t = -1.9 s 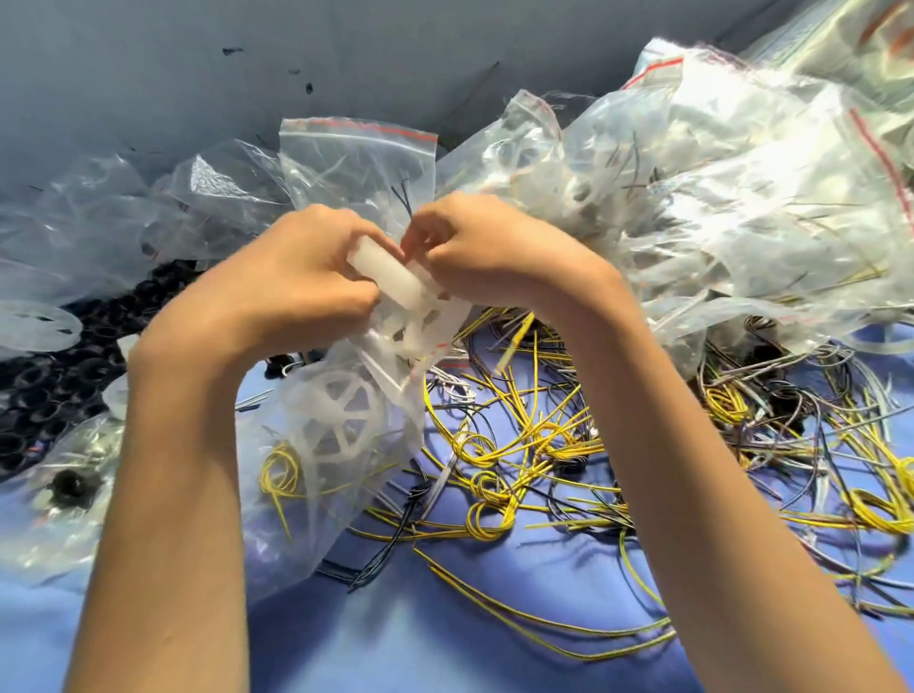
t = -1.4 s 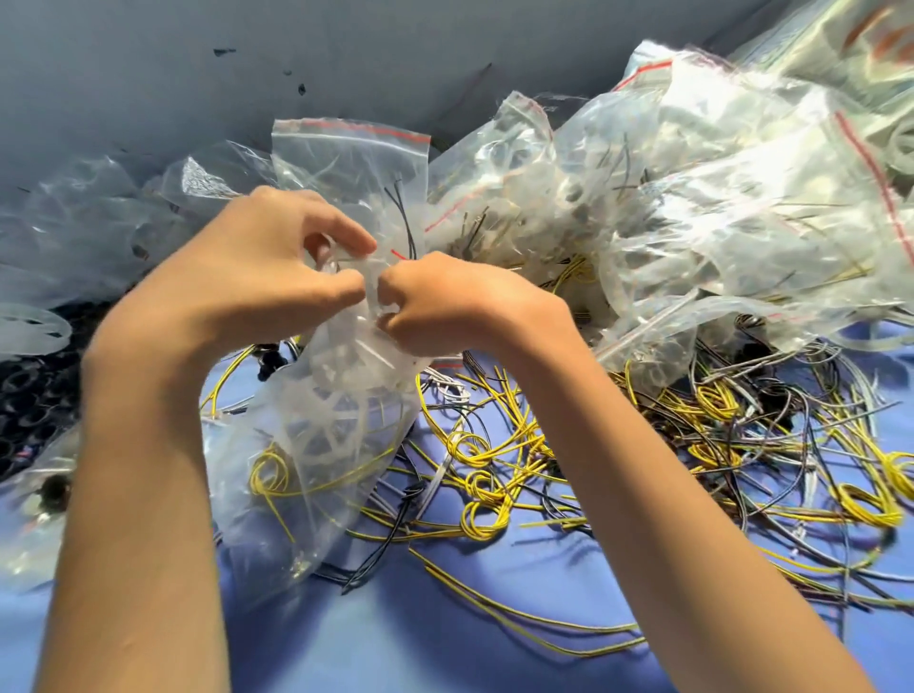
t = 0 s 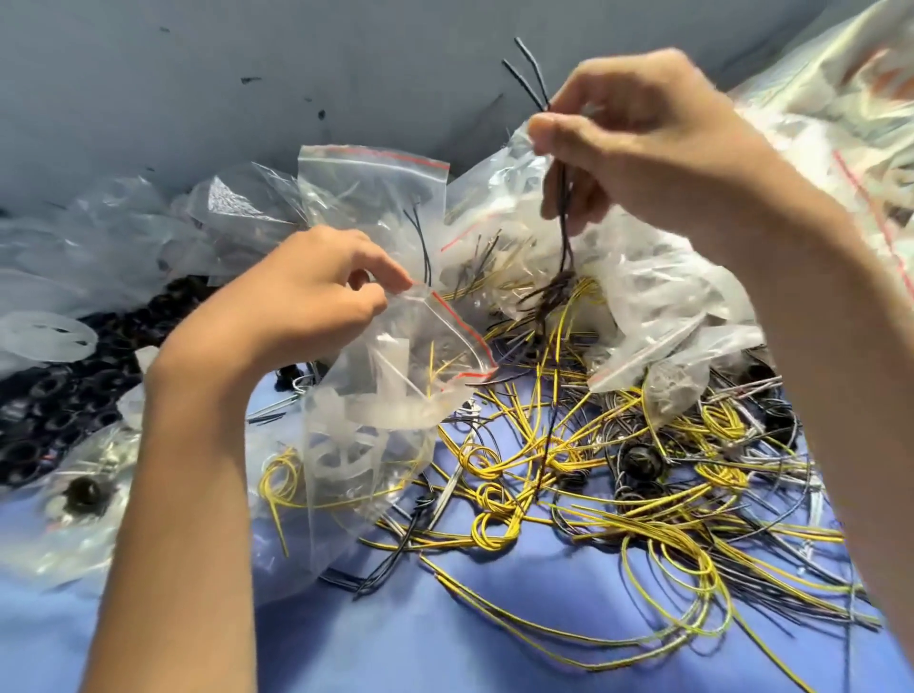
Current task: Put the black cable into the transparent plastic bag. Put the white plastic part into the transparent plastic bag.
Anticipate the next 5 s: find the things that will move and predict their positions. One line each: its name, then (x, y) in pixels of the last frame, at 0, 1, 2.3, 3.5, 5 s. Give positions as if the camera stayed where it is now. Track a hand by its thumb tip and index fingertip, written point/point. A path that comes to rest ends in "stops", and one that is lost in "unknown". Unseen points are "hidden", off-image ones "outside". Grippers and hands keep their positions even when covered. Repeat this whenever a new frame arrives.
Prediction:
clear zip bag with red seal: (364, 429) (357, 431) (362, 406) (361, 391) (347, 395)
white plastic spoked wheel: (393, 389) (384, 382) (362, 406) (354, 406) (347, 398)
knotted black cable: (560, 272) (439, 240) (400, 363) (397, 383) (357, 398)
black plastic ring socket: (643, 463) (643, 463) hidden (625, 468) (406, 346)
left hand: (372, 286)/(420, 287) (340, 274)/(391, 276) (359, 258)/(429, 263) (376, 264)/(424, 276) (380, 272)/(422, 272)
right hand: (531, 132)/(540, 155) (447, 190)/(466, 195) (385, 364)/(394, 388) (622, 458)/(575, 442) (407, 357)/(399, 363)

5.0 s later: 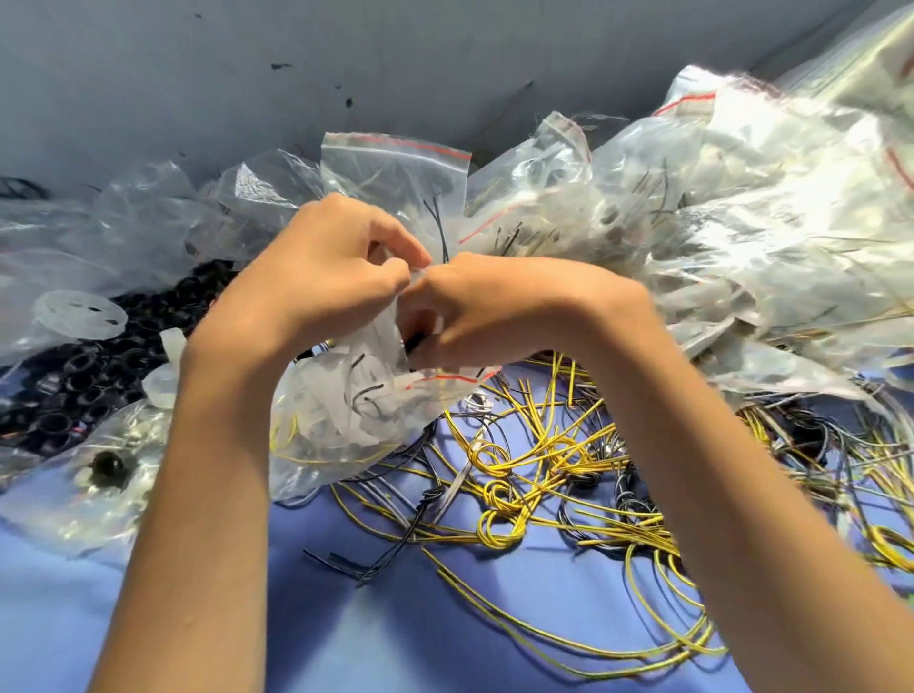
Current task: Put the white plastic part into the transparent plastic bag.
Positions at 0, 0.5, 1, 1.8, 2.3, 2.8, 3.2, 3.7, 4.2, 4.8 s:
clear zip bag with red seal: (357, 386) (349, 382) (370, 342) (475, 350) (445, 330) (440, 327) (427, 326) (427, 341) (434, 353) (419, 372)
white plastic spoked wheel: (357, 389) (349, 375) (374, 349) (463, 378) (442, 382) (427, 372) (425, 373) (430, 376) (428, 383) (421, 392)
knotted black cable: (367, 389) (361, 359) (401, 307) (505, 348) (479, 327) hidden hidden hidden hidden hidden
small clear bag of metal rings: hidden hidden hidden (158, 492) (158, 492) (158, 492) (158, 492) (205, 467) hidden hidden
left hand: (395, 263)/(438, 264) (369, 232)/(415, 209) (373, 144)/(391, 127) (451, 318)/(451, 335) (452, 246)/(463, 226) (387, 232)/(389, 240) (295, 374)/(275, 362) (214, 454)/(208, 440) (274, 305)/(268, 314) (481, 223)/(490, 285)
right hand: (418, 350)/(411, 356) (369, 312)/(380, 320) (409, 276)/(421, 288) (513, 179)/(509, 221) (530, 195)/(502, 221) (542, 206)/(536, 234) (499, 231)/(530, 272) (431, 292)/(481, 308) (394, 290)/(395, 135) (557, 179)/(476, 264)

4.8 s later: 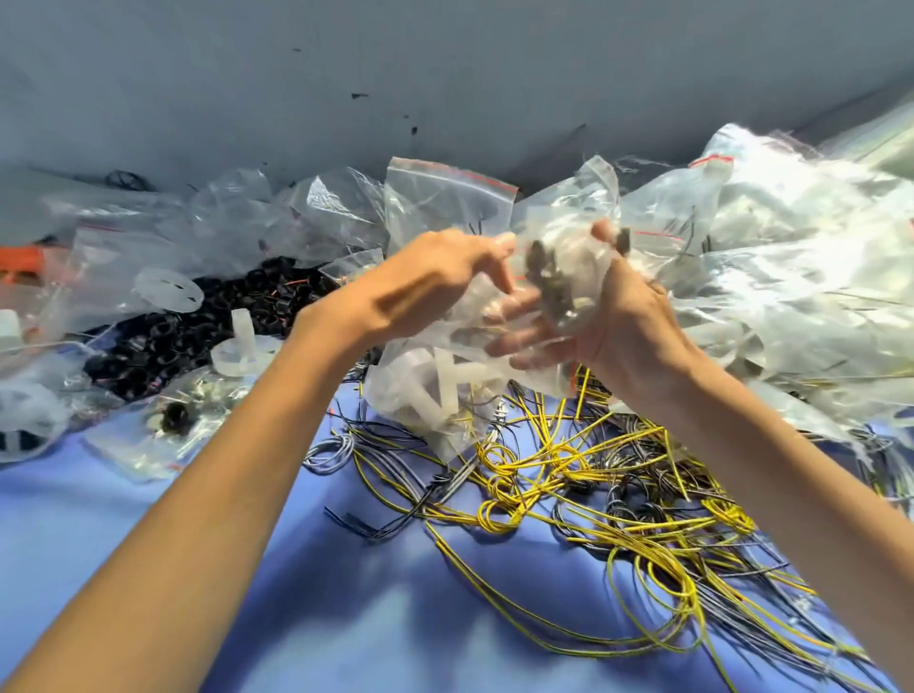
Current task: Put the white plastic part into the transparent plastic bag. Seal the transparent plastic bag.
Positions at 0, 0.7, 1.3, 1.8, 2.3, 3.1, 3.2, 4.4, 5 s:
clear zip bag with red seal: (443, 364) (440, 333) (452, 340) (479, 341) (473, 335) (466, 353) (470, 354) (471, 366) (475, 370)
white plastic spoked wheel: (443, 381) (426, 384) (441, 408) (459, 406) (456, 410) (450, 409) (453, 410) (465, 410) (466, 412)
small clear bag of metal rings: (560, 281) (432, 300) (424, 367) (461, 331) (470, 333) (443, 337) (443, 342) (489, 386) (461, 362)
left hand: (510, 248)/(512, 300) (476, 157)/(447, 197) (391, 231)/(381, 244) (427, 224)/(414, 214) (418, 219)/(402, 194) (429, 263)/(426, 238) (447, 272)/(444, 265) (472, 291)/(470, 283) (482, 294)/(480, 286)
right hand: (576, 218)/(500, 280) (466, 244)/(489, 282) (523, 239)/(537, 240) (583, 252)/(568, 260) (558, 239)/(557, 260) (555, 274)/(552, 278) (555, 268)/(552, 272) (483, 285)/(479, 274) (475, 284)/(481, 283)

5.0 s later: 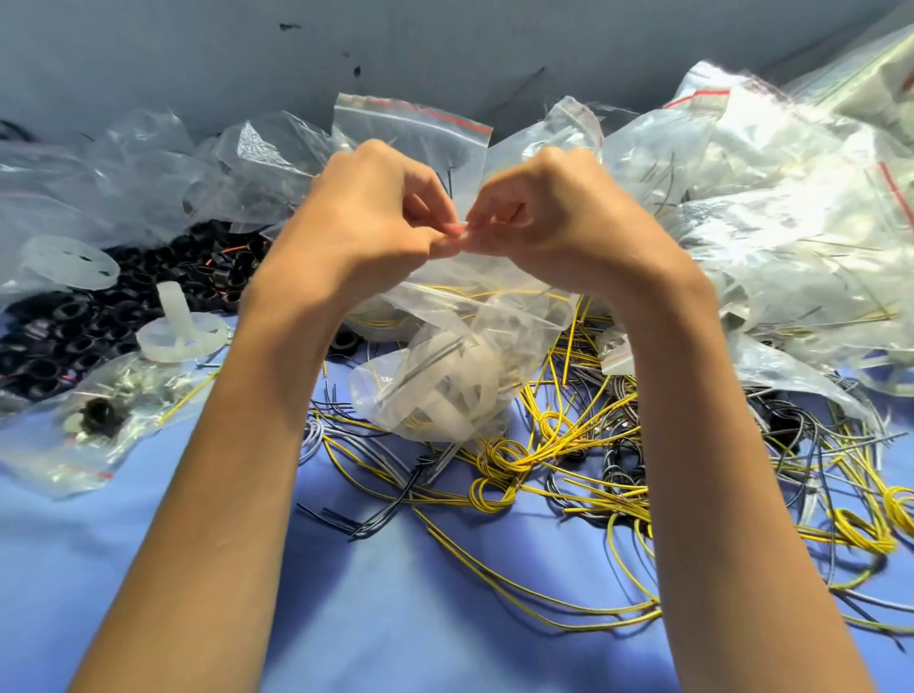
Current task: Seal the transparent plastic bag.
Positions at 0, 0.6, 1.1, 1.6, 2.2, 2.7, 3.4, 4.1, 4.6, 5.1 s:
clear zip bag with red seal: (457, 336) (458, 332) (439, 323) (433, 321) (334, 171) (283, 314) (303, 304) (290, 307) (276, 303) (254, 279)
white plastic spoked wheel: (450, 383) (440, 383) (425, 386) (424, 382) hidden hidden hidden hidden hidden hidden
small clear bag of metal rings: (493, 317) (486, 316) (468, 320) (462, 310) hidden hidden hidden hidden hidden hidden
clear zip bag with red seal: (271, 164) (271, 164) (271, 164) (271, 164) (271, 164) (271, 164) (273, 135) (295, 141) (253, 49) (395, 110)
small clear bag of screws: hidden hidden hidden hidden hidden hidden hidden hidden (263, 173) (268, 435)
left hand: (461, 247)/(461, 237) (443, 231)/(442, 227) (389, 216)/(391, 202) (371, 215)/(374, 189) (262, 54)/outside (276, 253)/(308, 257) (327, 173)/(328, 194) (349, 204)/(323, 212) (224, 97)/(228, 101) (375, 264)/(387, 237)
right hand: (452, 237)/(458, 235) (498, 228)/(499, 244) (454, 216)/(469, 229) (470, 261)/(507, 248) (360, 176)/(350, 177) (305, 271)/(294, 241) (316, 294)/(329, 283) (315, 304)/(319, 277) (313, 296)/(313, 258) (451, 156)/(425, 188)

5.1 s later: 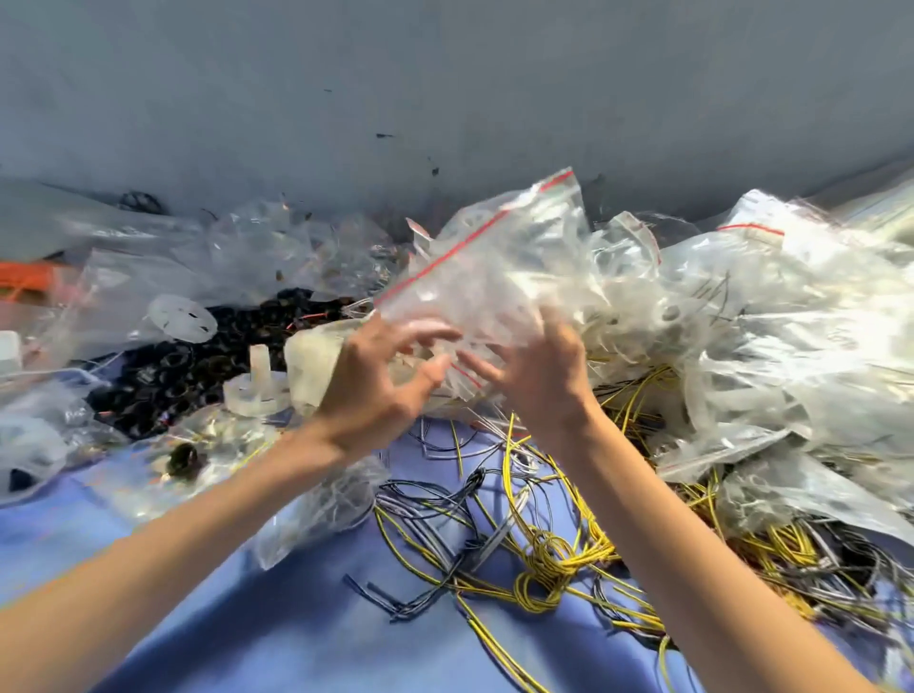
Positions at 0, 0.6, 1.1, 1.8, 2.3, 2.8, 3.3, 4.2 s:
clear zip bag with red seal: (500, 264) (596, 376) (563, 360) (495, 342) (505, 395) (561, 422) (577, 460) (600, 476)
left hand: (448, 357)/(461, 334) (511, 391)/(486, 429) (534, 399)/(548, 355) (418, 259)/(485, 219) (404, 292)/(450, 283) (409, 336)/(475, 312) (496, 383)/(519, 381) (527, 392)/(551, 393)
right hand: (527, 276)/(496, 292) (552, 335)/(552, 319) (544, 312)/(526, 290) (484, 309)/(483, 287) (422, 354)/(467, 381) (518, 391)/(567, 419) (904, 463)/outside outside

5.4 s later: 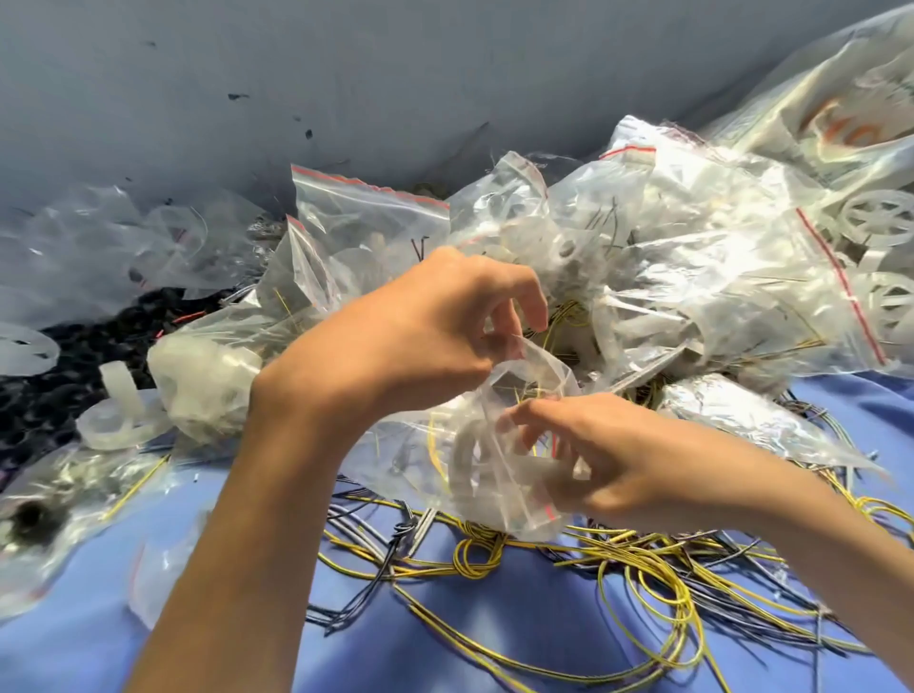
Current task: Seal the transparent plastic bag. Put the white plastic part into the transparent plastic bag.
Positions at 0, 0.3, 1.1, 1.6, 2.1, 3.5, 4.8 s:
clear zip bag with red seal: (457, 450) (463, 438) (479, 429) (478, 439) (467, 440) (427, 366) (370, 478)
white plastic spoked wheel: (493, 469) (463, 452) (468, 452) (467, 462) (474, 462) (401, 405) (334, 532)
white plastic spoked wheel: (885, 300) (885, 300) (867, 287) (867, 284) (507, 273) (444, 360) (399, 449)
left hand: (514, 345)/(546, 340) (513, 328)/(545, 329) (525, 343)/(549, 342) (525, 345)/(547, 343) (505, 344)/(493, 346) (468, 254)/(436, 284) (434, 310)/(434, 299)
right hand: (512, 484)/(478, 428) (511, 414)/(496, 415) (809, 297)/(821, 286) (826, 274)/(872, 261) (534, 275)/(511, 199) (427, 385)/(396, 355) (423, 396)/(401, 414)

